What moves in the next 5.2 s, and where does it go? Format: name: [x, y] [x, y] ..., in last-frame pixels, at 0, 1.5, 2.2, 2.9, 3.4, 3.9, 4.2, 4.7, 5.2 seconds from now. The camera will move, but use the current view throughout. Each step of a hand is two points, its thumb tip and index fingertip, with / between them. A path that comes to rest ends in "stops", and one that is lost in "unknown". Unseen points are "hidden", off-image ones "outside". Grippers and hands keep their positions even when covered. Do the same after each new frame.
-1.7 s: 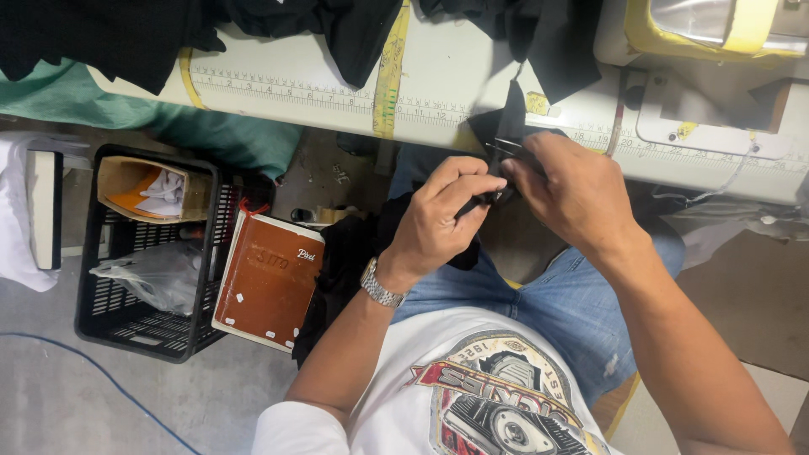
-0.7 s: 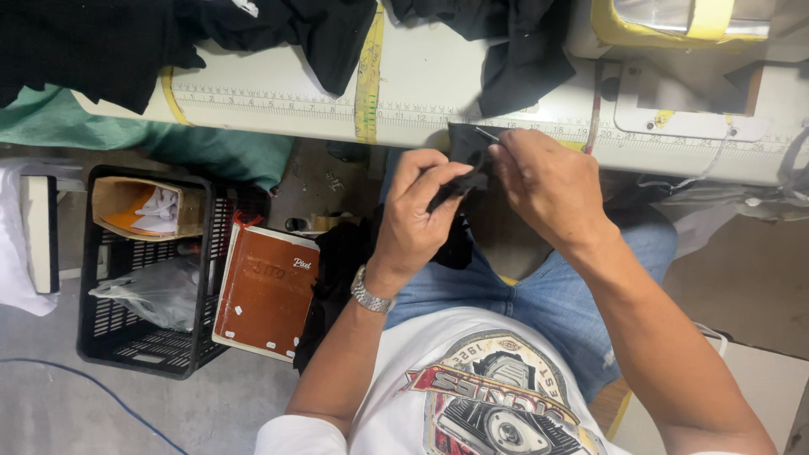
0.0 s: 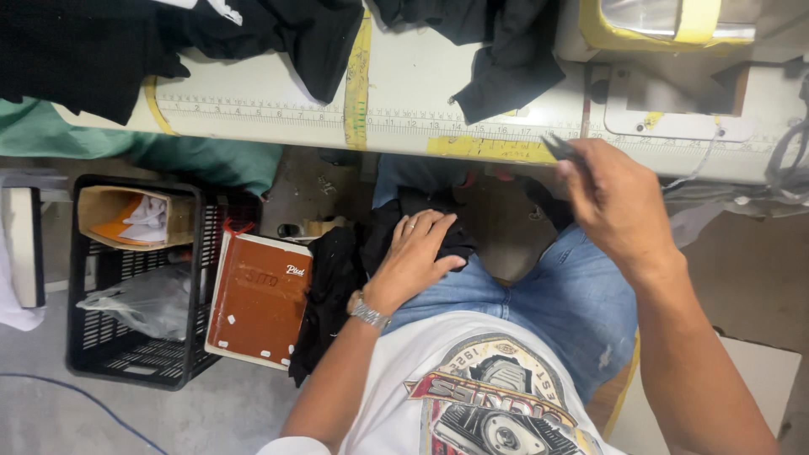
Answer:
black thread snips: [560, 149] [552, 147] [477, 180] [477, 166] [507, 159] [483, 116] [468, 129] [498, 68] [492, 82]
chain of black fabric pieces: [508, 57] [495, 85] [494, 83] [487, 51] [488, 54] [488, 42] [492, 38] [472, 34] [475, 37]
bunch of cut black fabric pieces: [417, 227] [437, 254] [437, 254] [437, 254] [437, 254] [437, 254] [437, 254] [417, 233] [438, 251]
left hand: [462, 266]/[455, 224] [464, 206]/[451, 202] [458, 251]/[453, 223] [443, 227]/[454, 212] [450, 193]/[475, 171] [441, 192]/[463, 169] [443, 203]/[461, 174] [451, 264]/[456, 232] [494, 224]/[492, 196]
right hand: [564, 174]/[567, 157] [548, 172]/[553, 156] [487, 200]/[488, 183] [496, 186]/[495, 169] [512, 172]/[514, 162] [489, 131]/[513, 125] [481, 140]/[493, 137] [511, 104]/[512, 66] [503, 110]/[504, 67]

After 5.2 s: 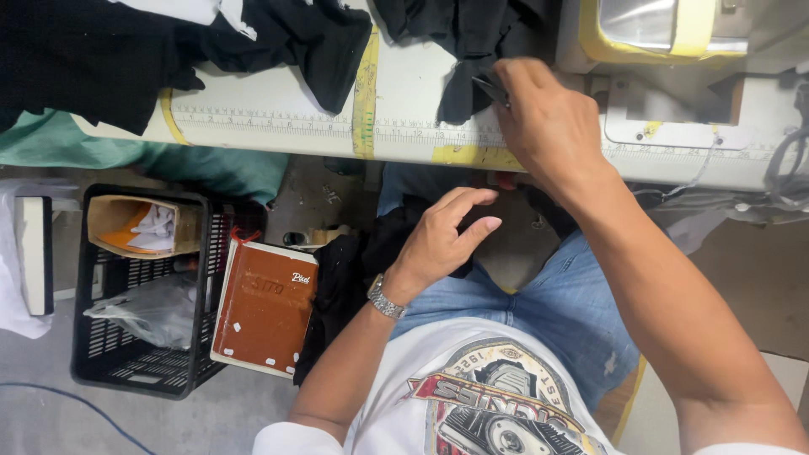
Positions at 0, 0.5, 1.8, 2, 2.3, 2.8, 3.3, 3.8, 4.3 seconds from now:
black thread snips: [492, 91] [476, 242] [482, 187] [505, 173] [505, 163] [534, 113] [510, 188] [498, 181] [472, 201]
chain of black fabric pieces: [474, 48] [489, 78] [499, 94] [499, 94] [497, 83] [494, 66] [489, 50] [491, 79] [490, 100]
bunch of cut black fabric pieces: [404, 234] [404, 234] [404, 234] [404, 234] [404, 234] [424, 243] [424, 257] stops
left hand: [495, 228]/[493, 201] [461, 195]/[473, 183] [477, 213]/[481, 206] [472, 216]/[478, 204] [456, 227]/[461, 214] [430, 260]/[444, 249] [448, 225]/[445, 194] [473, 212]/[485, 203] [457, 235]/[448, 189]
right hand: [502, 118]/[503, 77] [480, 262]/[471, 226] [491, 204]/[491, 185] [511, 192]/[509, 176] [516, 183]/[515, 168] [530, 134]/[537, 109] [495, 206]/[495, 167] [509, 203]/[508, 178] [480, 220]/[483, 204]

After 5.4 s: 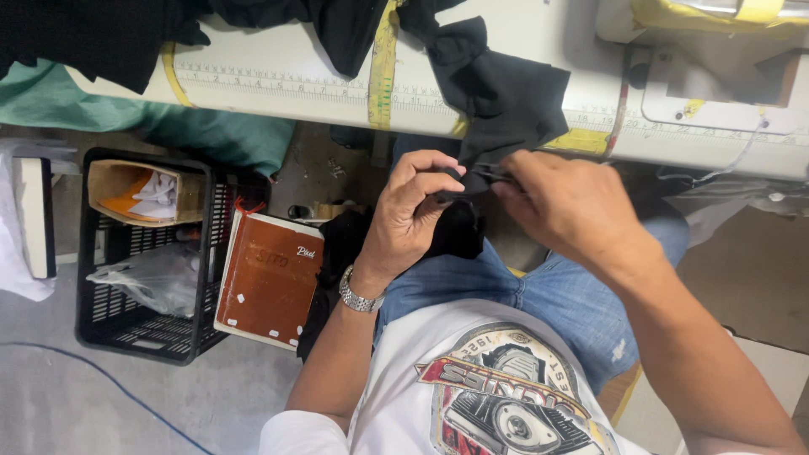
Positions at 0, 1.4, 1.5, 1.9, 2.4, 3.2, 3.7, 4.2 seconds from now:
black thread snips: [493, 174] outside outside [482, 143] [447, 151] [491, 100] [472, 97] [523, 134]
chain of black fabric pieces: [503, 99] outside outside outside [475, 31] outside outside outside
bunch of cut black fabric pieces: [449, 234] [449, 234] [449, 234] [449, 234] [449, 234] [449, 234] [449, 234] [426, 233]
left hand: [451, 197]/[464, 194] [408, 114]/[420, 98] [419, 131]/[430, 117] [406, 165]/[400, 136] [425, 175]/[428, 119] [422, 161]/[441, 145] [401, 183]/[411, 162] [458, 254]/[474, 222]
right hand: [505, 196]/[515, 176] outside [515, 11]/outside [485, 173]/[487, 147] [454, 172]/[459, 154] [495, 132]/[507, 127] [476, 123]/[491, 126] [527, 154]/[525, 142]

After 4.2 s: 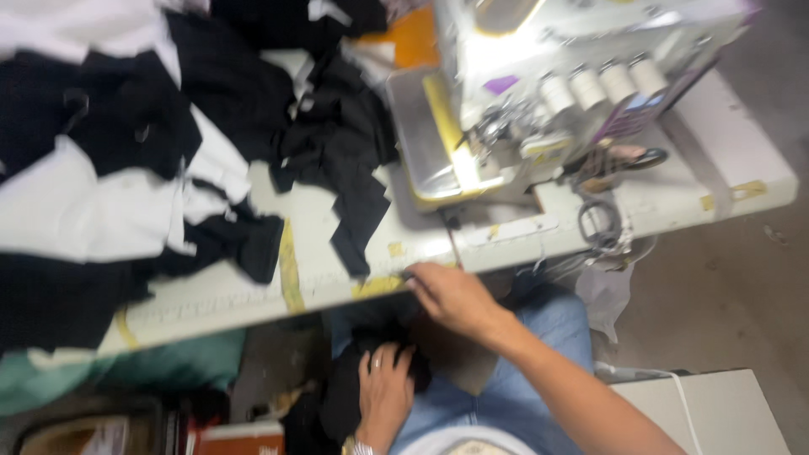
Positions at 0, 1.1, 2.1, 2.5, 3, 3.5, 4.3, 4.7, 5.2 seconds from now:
black thread snips: [407, 276] [380, 295] [382, 285] [362, 292] [378, 275] [354, 310] [331, 323] [319, 329] [356, 297]
chain of black fabric pieces: [344, 158] [357, 232] [348, 218] [346, 226] [353, 234] [348, 255] [317, 263] [321, 272] [334, 260]
bunch of cut black fabric pieces: [367, 377] [320, 366] stops
left hand: [410, 387]/[412, 352] [362, 333]/[361, 324] [355, 317]/[354, 296] [365, 342]/[356, 313] [354, 336]/[362, 313] [350, 385]/[355, 363] [248, 322]/[251, 301] [281, 365]/[275, 337] [320, 335]/[320, 335]
right hand: [414, 289]/[412, 280] [398, 306]/[393, 296] [390, 299]/[387, 289] [378, 302]/[376, 290] [394, 286]/[393, 278] [366, 322]/[364, 308] [356, 165]/[369, 176] [330, 343]/[325, 324] [362, 316]/[363, 307]

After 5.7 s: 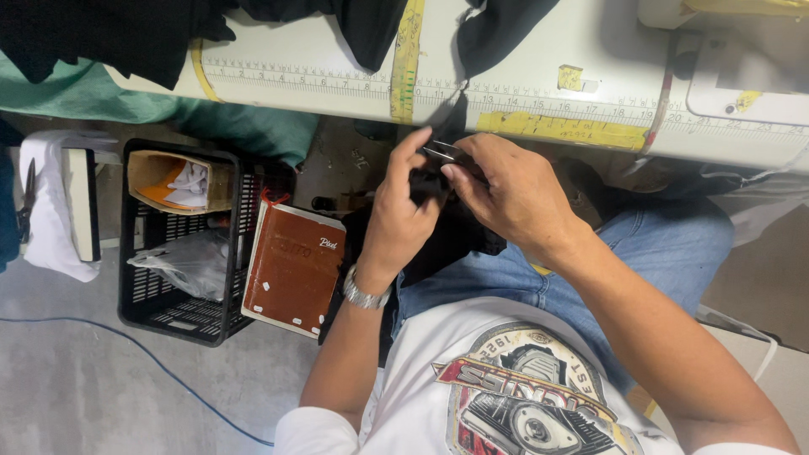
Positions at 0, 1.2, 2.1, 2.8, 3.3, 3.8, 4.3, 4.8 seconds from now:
black thread snips: [447, 153] [458, 167] [484, 137] [524, 19] [531, 12] [608, 78] [554, 133] [479, 133]
chain of black fabric pieces: [493, 35] [491, 50] [497, 43] [491, 21] [497, 20] [537, 65] [498, 99] [513, 23]
bunch of cut black fabric pieces: [453, 238] [453, 238] [453, 238] [445, 219] [462, 229] stops
left hand: [437, 197]/[430, 144] [426, 193]/[446, 168] [434, 203]/[444, 186] [499, 275]/[490, 220] [466, 101]/[443, 81] [495, 115]/[470, 91] [439, 146]/[437, 133] [474, 159]/[471, 117]
right hand: [452, 175]/[457, 156] [476, 184]/[477, 169] [492, 160]/[501, 146] [524, 54]/outside [537, 50]/[566, 54] [594, 109]/[601, 107] [561, 161]/[566, 126] [486, 154]/[492, 140]

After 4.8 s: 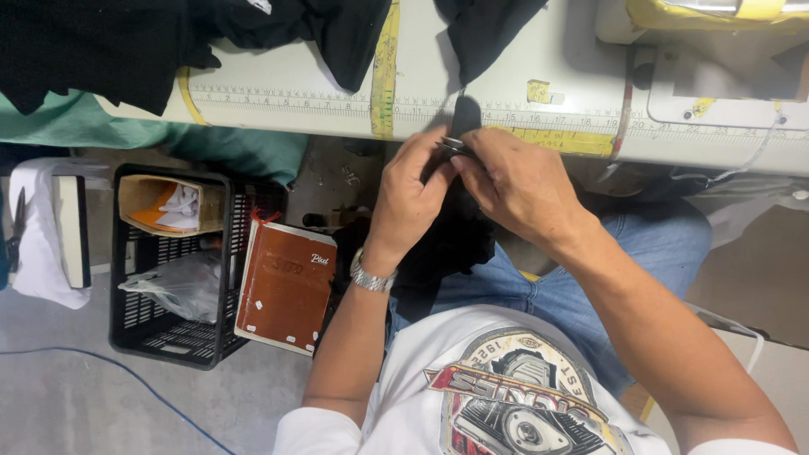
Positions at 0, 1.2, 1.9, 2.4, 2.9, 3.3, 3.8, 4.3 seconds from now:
black thread snips: [456, 147] [516, 57] [527, 195] [500, 77] [449, 135] [469, 131] [445, 150] [462, 143]
chain of black fabric pieces: [480, 44] [471, 75] [517, 73] [469, 13] [484, 50] [492, 68] [469, 87] [468, 101]
bunch of cut black fabric pieces: [449, 243] [433, 234] [447, 262] stops
left hand: [453, 172]/[448, 132] [473, 255]/[463, 229] [464, 163]/[476, 169] [385, 107]/[396, 97] [426, 162]/[428, 152] [438, 151]/[448, 140] [410, 182]/[416, 175] [437, 167]/[453, 145]
right hand: [464, 166]/[469, 153] [525, 80]/[541, 61] [514, 208]/[514, 177] [493, 106]/[499, 63] [455, 161]/[458, 132] [483, 154]/[481, 134] [457, 172]/[463, 159] [474, 166]/[477, 154]

